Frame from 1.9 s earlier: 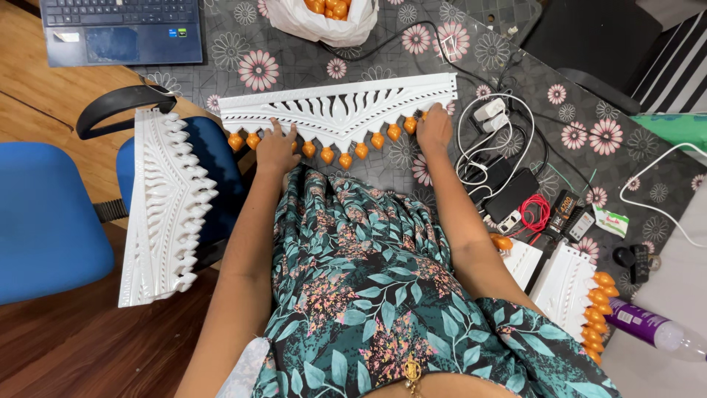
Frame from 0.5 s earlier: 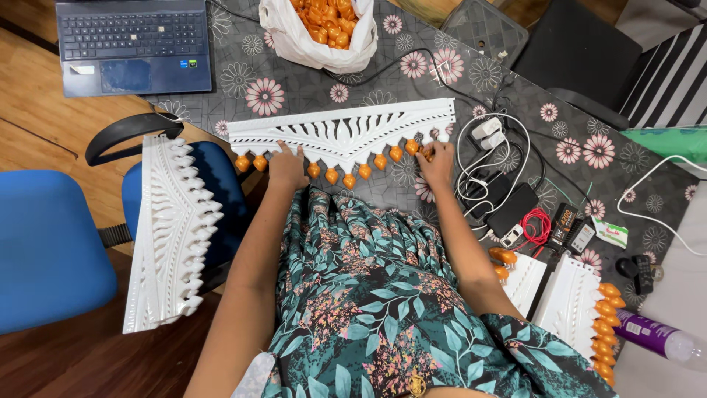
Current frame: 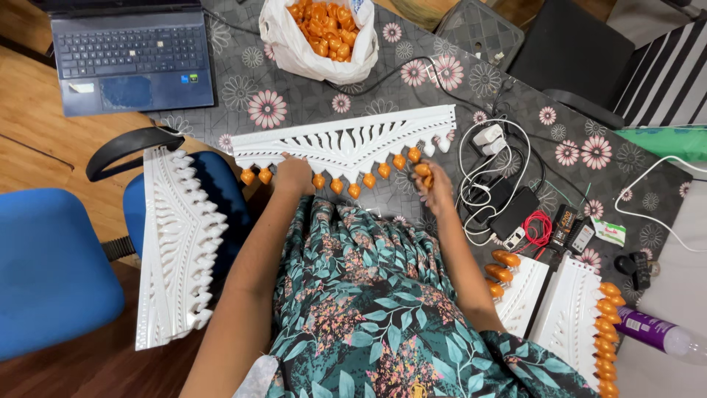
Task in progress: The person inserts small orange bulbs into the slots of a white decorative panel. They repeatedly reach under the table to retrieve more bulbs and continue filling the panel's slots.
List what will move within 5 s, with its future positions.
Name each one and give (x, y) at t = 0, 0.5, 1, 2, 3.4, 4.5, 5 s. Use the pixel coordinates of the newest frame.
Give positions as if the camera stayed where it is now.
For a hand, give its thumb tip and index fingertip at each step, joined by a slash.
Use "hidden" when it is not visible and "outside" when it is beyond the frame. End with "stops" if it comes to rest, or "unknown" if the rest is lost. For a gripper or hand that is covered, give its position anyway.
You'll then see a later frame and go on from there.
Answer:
orange bulb: (422, 170) (374, 96) hidden hidden hidden hidden hidden
orange bulb: (399, 161) (399, 161) (399, 161) (399, 161) (398, 159) (398, 158) (409, 177)
right hand: (430, 164)/(422, 160) (403, 87)/(377, 84) (406, 99)/(399, 92) (412, 143)/(423, 135) (396, 161)/(407, 158) (395, 160)/(407, 150) (402, 172)/(410, 166)

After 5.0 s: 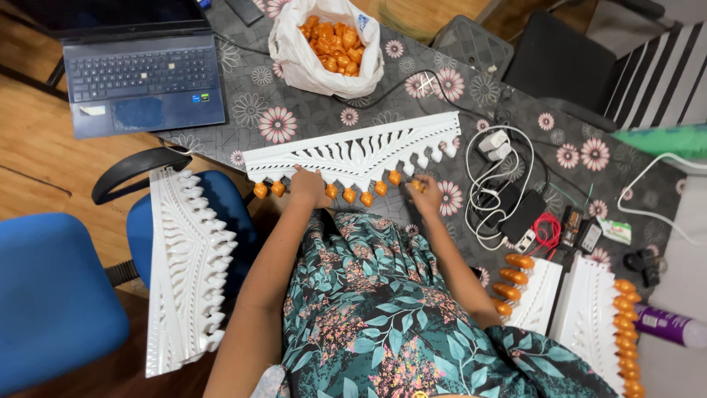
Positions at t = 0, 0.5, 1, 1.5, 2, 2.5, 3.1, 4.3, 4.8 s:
white decorative panel: (356, 151) (354, 153) (354, 153) (355, 152) (366, 141) (370, 142) stops
orange bulb: (418, 186) (398, 135) hidden hidden hidden hidden hidden hidden hidden
orange bulb: (394, 177) (394, 177) (394, 177) (394, 176) (402, 168) (409, 160) (417, 184) hidden hidden
orange bulb: (381, 188) (381, 188) (381, 188) (381, 188) (381, 188) (381, 188) (381, 188) (404, 174) (403, 173)
left hand: (323, 200)/(315, 169) (327, 198)/(316, 171) (325, 197)/(315, 170) (325, 198)/(313, 169) (303, 173)/(296, 152) (305, 189)/(301, 159) (307, 194)/(298, 160) (309, 203)/(300, 166) (311, 203)/(299, 167)
right hand: (407, 182)/(415, 176) (412, 123)/(400, 117) (386, 73)/(382, 74) (389, 179)/(400, 169) (401, 161)/(408, 154) (406, 159)/(414, 156) (416, 169)/(411, 166) (391, 180)/(400, 170) (390, 185)/(402, 175)

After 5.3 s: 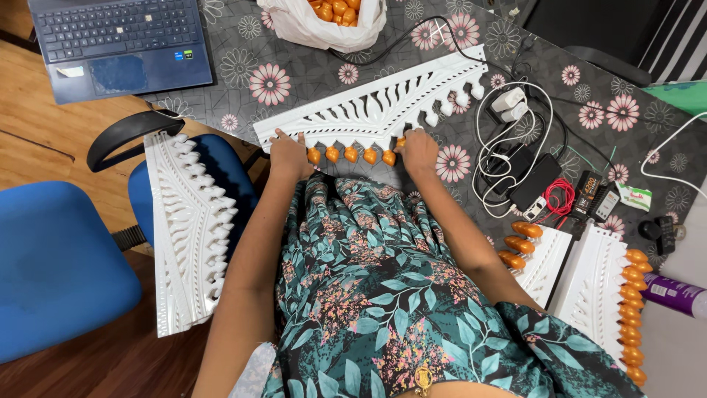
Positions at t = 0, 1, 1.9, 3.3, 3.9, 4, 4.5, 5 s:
white decorative panel: (373, 108) (372, 109) (374, 110) (375, 106) (372, 94) stops
orange bulb: (401, 143) (392, 72) hidden hidden hidden hidden hidden hidden
right hand: (395, 151)/(407, 141) (416, 48)/(393, 42) (383, 166)/(393, 147) (388, 161)/(393, 146) (374, 150)/(390, 148) (370, 151)/(386, 141) (374, 145)/(384, 137) (370, 146)/(381, 135)

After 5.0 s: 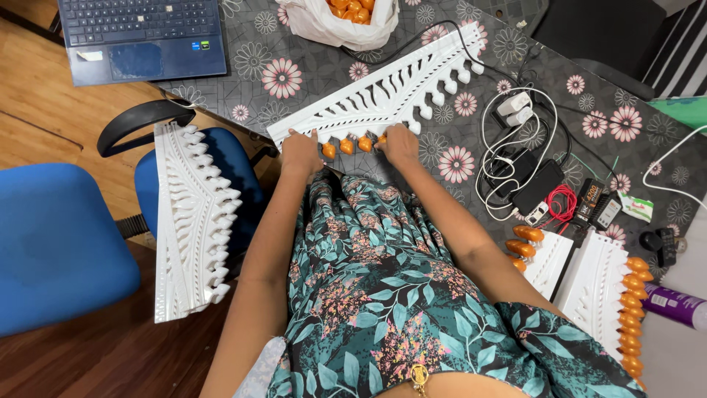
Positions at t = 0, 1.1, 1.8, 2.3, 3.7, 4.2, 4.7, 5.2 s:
orange bulb: (382, 140) (376, 153) (384, 100) hidden hidden hidden hidden hidden
orange bulb: hidden hidden hidden (297, 173) (281, 156) stops
left hand: (322, 163)/(314, 128) (321, 167)/(313, 133) (317, 170)/(313, 142) (293, 169)/(267, 165) (288, 156)/(274, 159) stops
right hand: (375, 147)/(387, 137) (374, 151)/(380, 145) (380, 85)/(378, 89) (360, 32)/(371, 13) (373, 150)/(376, 138) (373, 154)/(373, 137) stops

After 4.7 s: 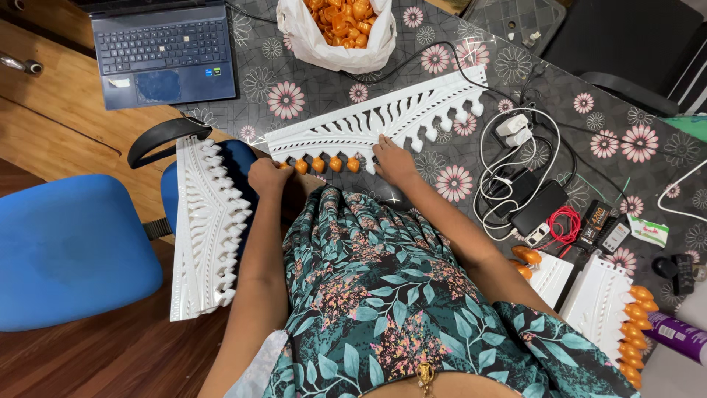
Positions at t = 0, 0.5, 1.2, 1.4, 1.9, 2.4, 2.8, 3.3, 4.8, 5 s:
orange bulb: (284, 166) (288, 166) (384, 156) (391, 161) (385, 163) (391, 159) hidden hidden hidden hidden
left hand: (292, 168)/(278, 167) (294, 169)/(281, 168) (365, 154)/(355, 142) (315, 161)/(300, 155) (303, 163)/(287, 140) (308, 170)/(289, 155) (309, 171)/(292, 156) (311, 171)/(292, 157) (308, 169)/(289, 154) (305, 168)/(287, 153)
right hand: (376, 168)/(378, 150) (375, 168)/(377, 149) (381, 132)/(376, 144) (384, 141)/(381, 149) (379, 151)/(378, 156) stops

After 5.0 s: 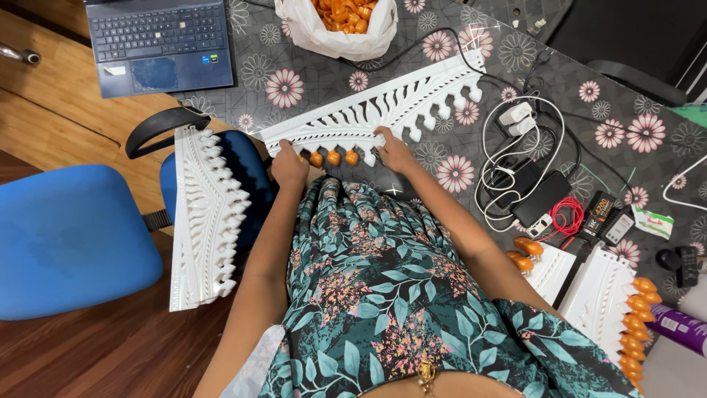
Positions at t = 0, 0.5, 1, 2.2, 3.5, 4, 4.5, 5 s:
orange bulb: (303, 159) (296, 154) (302, 151) (285, 159) (374, 109) hidden hidden hidden
left hand: (304, 159)/(287, 144) (303, 158)/(284, 144) (301, 154)/(291, 141) (308, 152)/(287, 152) (326, 173)/(312, 178) (321, 162)/(305, 157) (323, 158)/(305, 151) (315, 152)/(305, 149)
right hand: (378, 147)/(376, 129) (374, 143)/(374, 127) (371, 140)/(373, 123) (379, 144)/(376, 129) (385, 87)/(369, 92) (371, 33)/(373, 13) (379, 161)/(375, 126) (375, 169)/(372, 133)

